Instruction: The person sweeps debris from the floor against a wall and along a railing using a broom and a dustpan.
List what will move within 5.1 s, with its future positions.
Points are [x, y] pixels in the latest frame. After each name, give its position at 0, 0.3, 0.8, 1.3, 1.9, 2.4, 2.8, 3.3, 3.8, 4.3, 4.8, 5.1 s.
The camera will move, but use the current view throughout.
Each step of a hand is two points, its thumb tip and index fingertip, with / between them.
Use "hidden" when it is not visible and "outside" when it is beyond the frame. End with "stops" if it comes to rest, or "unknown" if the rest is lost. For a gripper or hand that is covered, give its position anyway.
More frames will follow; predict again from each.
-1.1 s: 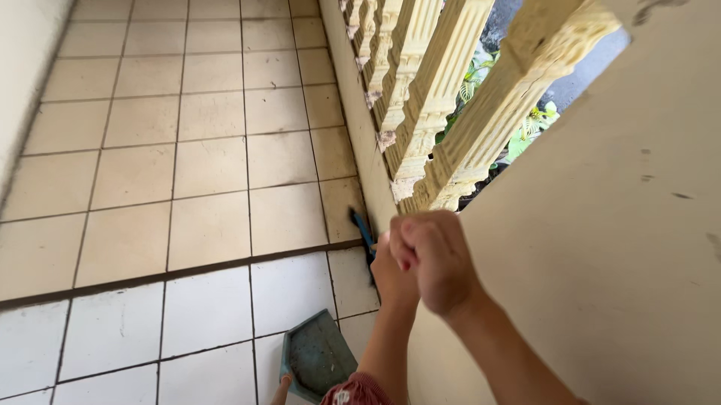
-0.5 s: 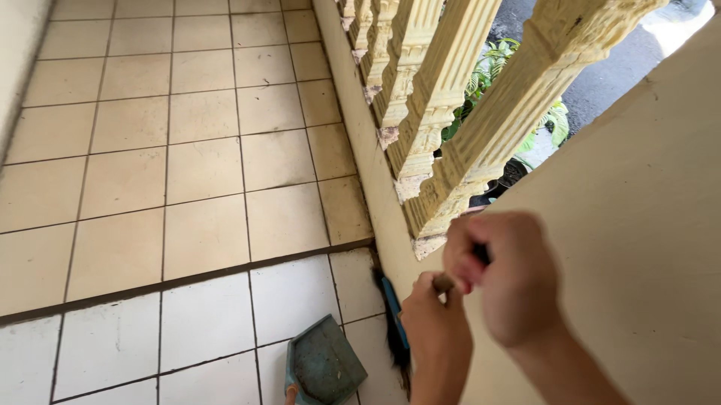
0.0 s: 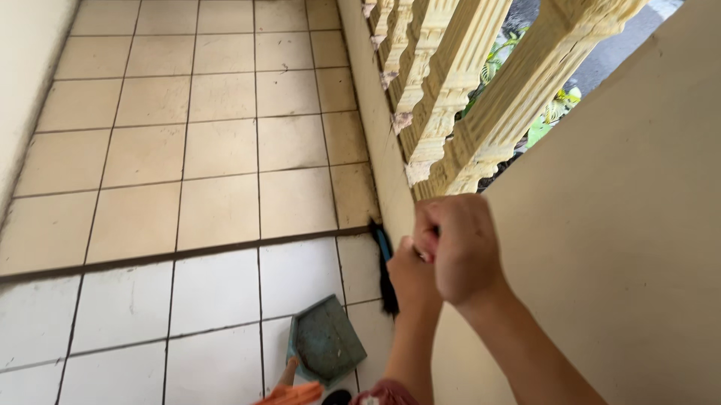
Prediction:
broom with blue head and black bristles: [385, 256] [400, 325] [372, 243] [382, 286] [379, 247] [391, 341] [387, 293] [395, 319] [391, 254] [395, 312] [431, 217] [383, 240]
left hand: [435, 244]/[424, 255] [457, 276]/[452, 285] [420, 248]/[413, 258] [435, 281]/[429, 286] [441, 234]/[426, 239] [450, 298]/[447, 310] [462, 251]/[457, 252] [458, 283]/[449, 290] [458, 224]/[449, 225] [456, 274]/[445, 284] [449, 207]/[439, 214] [440, 253]/[431, 252]
right hand: [438, 204]/[450, 245] [483, 209]/[488, 273] [412, 252]/[431, 285] [439, 266]/[458, 313] [433, 219]/[452, 271] [461, 242]/[472, 295] [542, 172]/[538, 246] [469, 227]/[481, 276] [509, 156]/[510, 232] [468, 212]/[480, 263] [463, 116]/[449, 178] [432, 237]/[453, 272]

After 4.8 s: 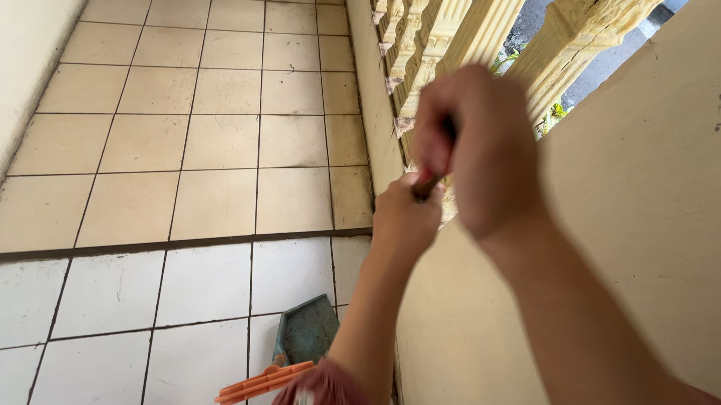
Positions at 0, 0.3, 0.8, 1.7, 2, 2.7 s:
broom with blue head and black bristles: [421, 190] [375, 218] [445, 233] [435, 242] [370, 182] [420, 232]
left hand: [441, 189]/[431, 196] [431, 237]/[422, 237] [471, 232]/[454, 253] [460, 242]/[455, 255] [434, 193]/[428, 193] [441, 219]/[433, 230]
right hand: [453, 77]/[437, 139] [421, 208]/[439, 242] [502, 127]/[490, 173] [469, 147]/[466, 207] [414, 173]/[434, 194] [437, 140]/[458, 213]

